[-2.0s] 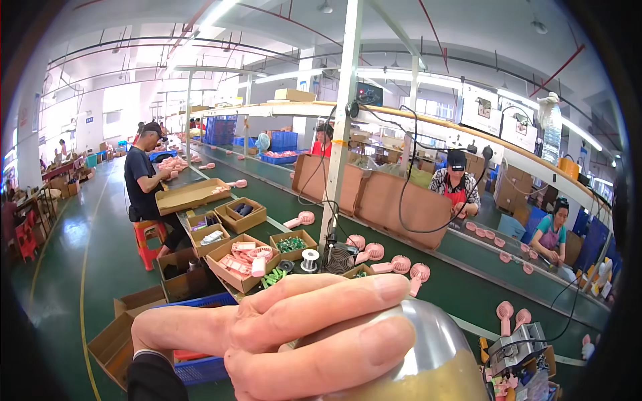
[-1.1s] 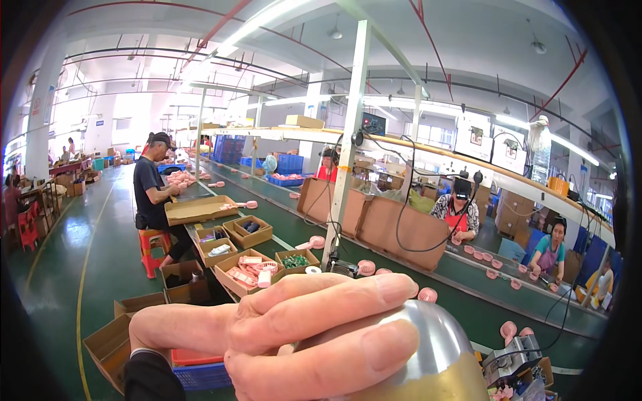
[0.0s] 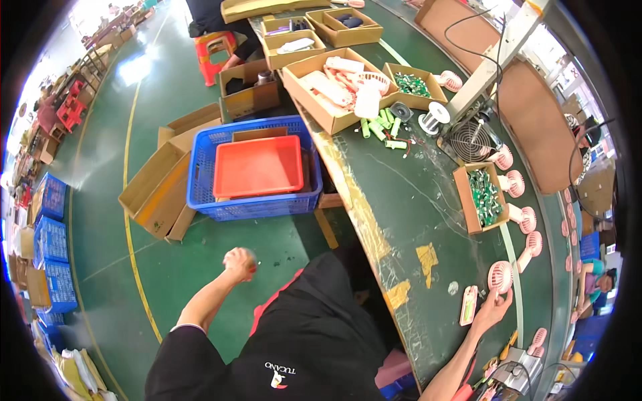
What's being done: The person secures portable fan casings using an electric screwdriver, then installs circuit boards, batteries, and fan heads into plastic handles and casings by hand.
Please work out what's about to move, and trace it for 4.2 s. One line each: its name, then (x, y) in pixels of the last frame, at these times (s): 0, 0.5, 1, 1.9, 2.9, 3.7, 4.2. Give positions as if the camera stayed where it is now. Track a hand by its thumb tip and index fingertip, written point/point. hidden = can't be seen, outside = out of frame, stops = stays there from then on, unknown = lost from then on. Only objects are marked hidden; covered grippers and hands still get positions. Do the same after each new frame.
black electric screwdriver: hidden (473, 400) (473, 400) (473, 400) (539, 384) (549, 392) (551, 386)
pink fan head: (500, 276) (496, 285) (495, 282) (489, 237) stops
pink handheld fan: (522, 217) (522, 217) (522, 217) (522, 217) (522, 217) (545, 292) (489, 328)
left hand: (254, 280)/(248, 255) (381, 208)/(387, 187) (372, 257)/(381, 245) (425, 317)/(448, 308) (513, 248)/(522, 235) (531, 267)/(528, 265) (468, 345)/(467, 335)
right hand: (498, 292)/(512, 292) (485, 305)/(502, 303) (480, 304)/(500, 302) (486, 289)/(501, 286) (551, 377)/(550, 362) unknown

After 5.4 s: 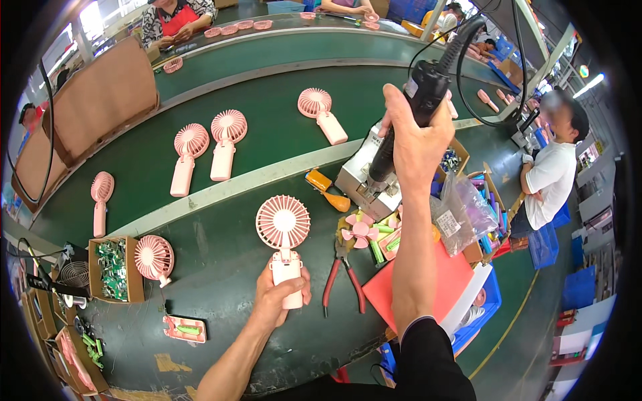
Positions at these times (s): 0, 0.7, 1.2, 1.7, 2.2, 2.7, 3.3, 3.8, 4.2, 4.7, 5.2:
black electric screwdriver: (411, 115) (262, 212) (249, 213) (268, 199) (241, 218) (419, 120) (285, 188) (278, 187) (272, 191) (267, 194) (466, 129)
pink handheld fan: (284, 246) (290, 240) (291, 242) (284, 272) (281, 295) (270, 248) (277, 244) (279, 244) (279, 246) (267, 263) (225, 123)
left hand: (302, 280)/(297, 258) (304, 273)/(299, 254) (304, 272)/(298, 255) (299, 277)/(293, 265) (292, 281)/(294, 265) (294, 277)/(289, 256) (295, 274)/(290, 256) (294, 272)/(292, 257) (294, 273)/(291, 260) (285, 279)/(286, 265) (239, 155)/(222, 135)
right hand: (391, 87)/(401, 96) (308, 178)/(296, 130) (269, 198)/(275, 147) (228, 230)/(238, 196) (215, 252)/(232, 195) (391, 89)/(396, 98) (295, 156)/(294, 125) (277, 165)/(278, 140) (269, 172)/(271, 155) (231, 216)/(243, 183) (387, 103)/(391, 93)

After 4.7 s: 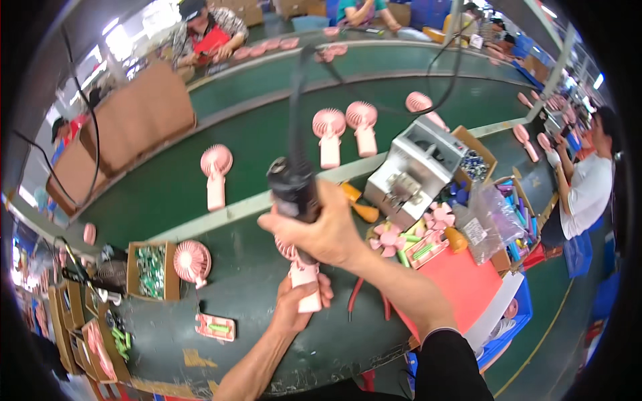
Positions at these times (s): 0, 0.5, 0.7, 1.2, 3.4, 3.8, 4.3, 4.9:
black electric screwdriver: (296, 200) (427, 130) (428, 108) (450, 95) (328, 209) (314, 211) (445, 132) (365, 165)
pink handheld fan: (301, 269) (269, 136) hidden hidden (350, 114) stops
pink handheld fan: (363, 126) (363, 126) (363, 126) (363, 126) (322, 247) (312, 247) (306, 248) (298, 246)
left hand: (316, 284)/(318, 271) (277, 167)/(259, 149) (313, 168)/(297, 147) (381, 148)/(374, 136) (340, 273)/(335, 250) (335, 272)/(330, 256) (323, 274)/(319, 258) (322, 269)/(316, 255)
right hand: (264, 220)/(276, 192) (394, 116)/(401, 106) (410, 115)/(420, 99) (442, 101)/(445, 92) (318, 190)/(316, 161) (295, 211)/(295, 184) (430, 100)/(430, 106) (354, 133)/(344, 127)

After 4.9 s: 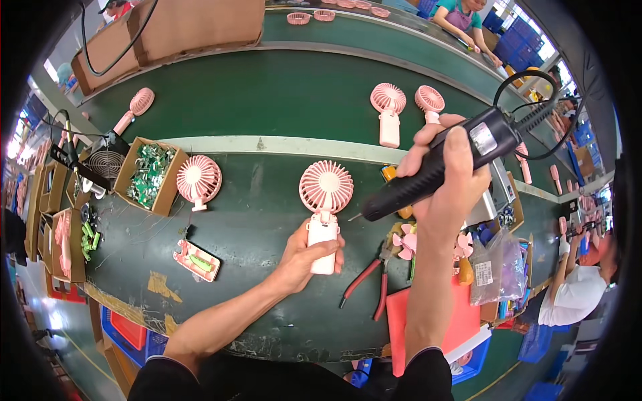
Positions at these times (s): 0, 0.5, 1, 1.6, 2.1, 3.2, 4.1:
black electric screwdriver: (446, 165) (429, 169) (409, 169) (426, 165) (493, 180) (410, 263) (408, 271)
pink fan head: (199, 178) (199, 178) (199, 178) (199, 178) (199, 178) (199, 178) (289, 183)
open pink handle casing with green battery: (198, 261) (198, 261) (198, 261) (198, 261) (198, 261) (208, 255) (241, 257)
small green circuit board: (189, 232) (189, 232) (189, 232) (189, 232) (189, 232) (189, 232) (247, 235)
pink handheld fan: (325, 212) (322, 212) (312, 215) (322, 214) (338, 90) (219, 136) (219, 136)
left hand: (337, 245)/(335, 227) (339, 245)/(336, 228) (341, 243)/(338, 226) (342, 237)/(339, 220) (336, 120)/(332, 96) (223, 255)/(193, 231) (253, 265)/(242, 219)
right hand: (455, 129)/(441, 117) (418, 143)/(416, 123) (388, 144)/(396, 129) (423, 144)/(426, 125) (531, 154)/(524, 135) (382, 248)/(397, 228) (315, 163)/(304, 152)

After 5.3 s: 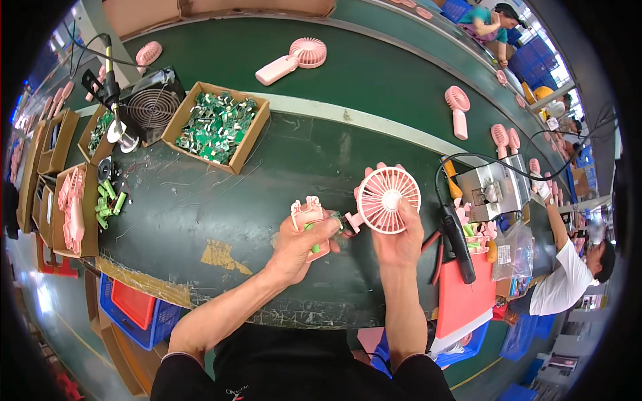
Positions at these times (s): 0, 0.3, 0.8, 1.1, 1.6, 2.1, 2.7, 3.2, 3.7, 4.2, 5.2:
pink fan head: (388, 199) (380, 201) (378, 199) (377, 199) (375, 201) (388, 201) (382, 212) (372, 208) (358, 206) (328, 181) (336, 186)
open pink handle casing with green battery: (312, 229) (311, 230) (310, 229) (312, 229) (315, 229) (314, 235) (322, 240) (332, 252) (334, 262) (318, 245) (325, 247)
small green circuit board: (339, 225) (330, 217) (327, 216) (327, 217) (326, 218) (342, 226) (344, 251) (351, 252) (352, 256) (338, 227) (332, 217)
left hand: (336, 222)/(336, 217) (339, 229)/(339, 222) (338, 227)/(335, 219) (339, 229)/(337, 222) (339, 229)/(337, 221) (329, 209)/(336, 218) (335, 237)/(341, 226) (345, 247)/(349, 245) (347, 235)/(347, 248) (324, 210)/(333, 221) (326, 220)/(343, 228)
right hand: (405, 198)/(397, 168) (392, 202)/(391, 171) (391, 199)/(389, 172) (388, 199)/(388, 173) (385, 201)/(391, 172) (404, 197)/(389, 175) (396, 206)/(390, 179) (382, 198)/(381, 176) (366, 196)/(361, 182) (342, 243)/(344, 223) (340, 226)/(342, 220)

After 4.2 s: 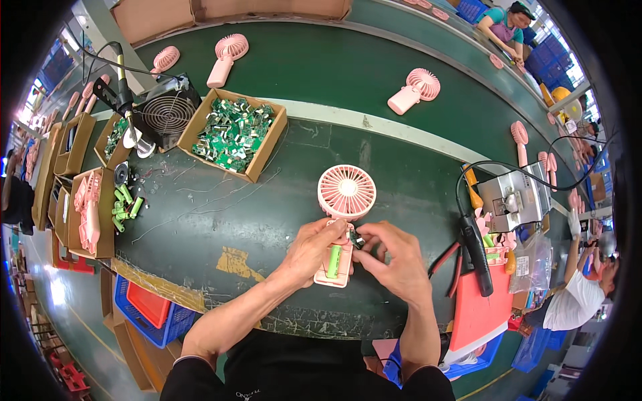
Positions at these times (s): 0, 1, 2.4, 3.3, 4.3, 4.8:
pink fan head: (347, 190) (355, 196) (358, 196) (354, 193) (354, 189) (360, 195)
open pink handle casing with green battery: (335, 258) (340, 261) (347, 262) (352, 261) stops
left hand: (342, 220)/(352, 231) (344, 230)/(361, 238) (356, 235)/(364, 239) (357, 246)/(364, 239) (357, 243)/(361, 233) (360, 251)/(361, 238)
right hand: (360, 253)/(363, 233) (359, 237)/(361, 230) (370, 236)/(371, 233) (365, 239)/(369, 235) (364, 237)/(367, 232) (371, 245)/(374, 240)

